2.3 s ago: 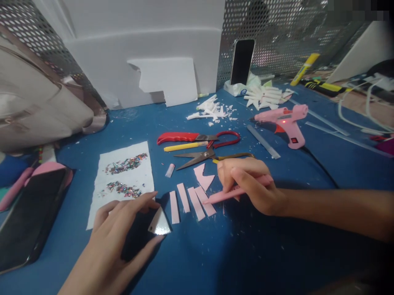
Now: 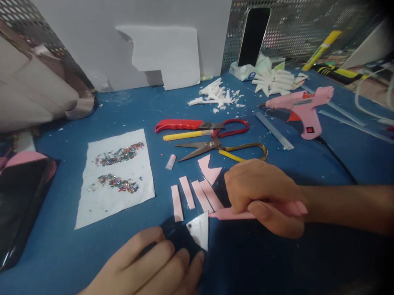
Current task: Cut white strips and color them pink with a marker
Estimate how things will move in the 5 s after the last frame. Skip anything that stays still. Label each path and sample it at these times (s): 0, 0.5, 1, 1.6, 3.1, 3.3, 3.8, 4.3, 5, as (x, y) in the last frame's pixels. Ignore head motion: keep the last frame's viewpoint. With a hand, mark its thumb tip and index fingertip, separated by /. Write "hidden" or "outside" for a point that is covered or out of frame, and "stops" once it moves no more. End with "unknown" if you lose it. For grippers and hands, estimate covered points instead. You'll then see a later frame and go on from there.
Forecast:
pink marker: (259, 211) (248, 213) (240, 220) (237, 211) (228, 220) (229, 223) (227, 208) (229, 213) (227, 204)
right hand: (244, 212)/(257, 217) (232, 214)/(241, 218) (226, 229)/(233, 229) (209, 233)/(202, 228) (218, 250)/(227, 251) (221, 252)/(232, 253) (207, 225)/(200, 229) (217, 237)/(228, 243) (209, 220)/(199, 225)

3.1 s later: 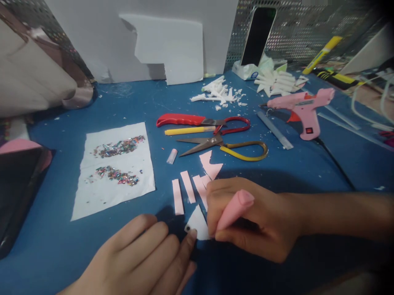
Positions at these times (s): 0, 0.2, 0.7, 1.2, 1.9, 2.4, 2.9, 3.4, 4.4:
pink marker: (231, 212) (233, 215) (230, 201) (232, 206) (230, 197) (251, 228) (251, 240) (253, 237) (260, 230)
right hand: (221, 241)/(230, 242) (223, 243)/(236, 244) (209, 217)/(202, 221) (220, 229)/(232, 234) (212, 212)/(202, 217) (218, 228)/(221, 232) (222, 234)/(231, 234) (220, 236)/(234, 240) (227, 229)/(236, 233)

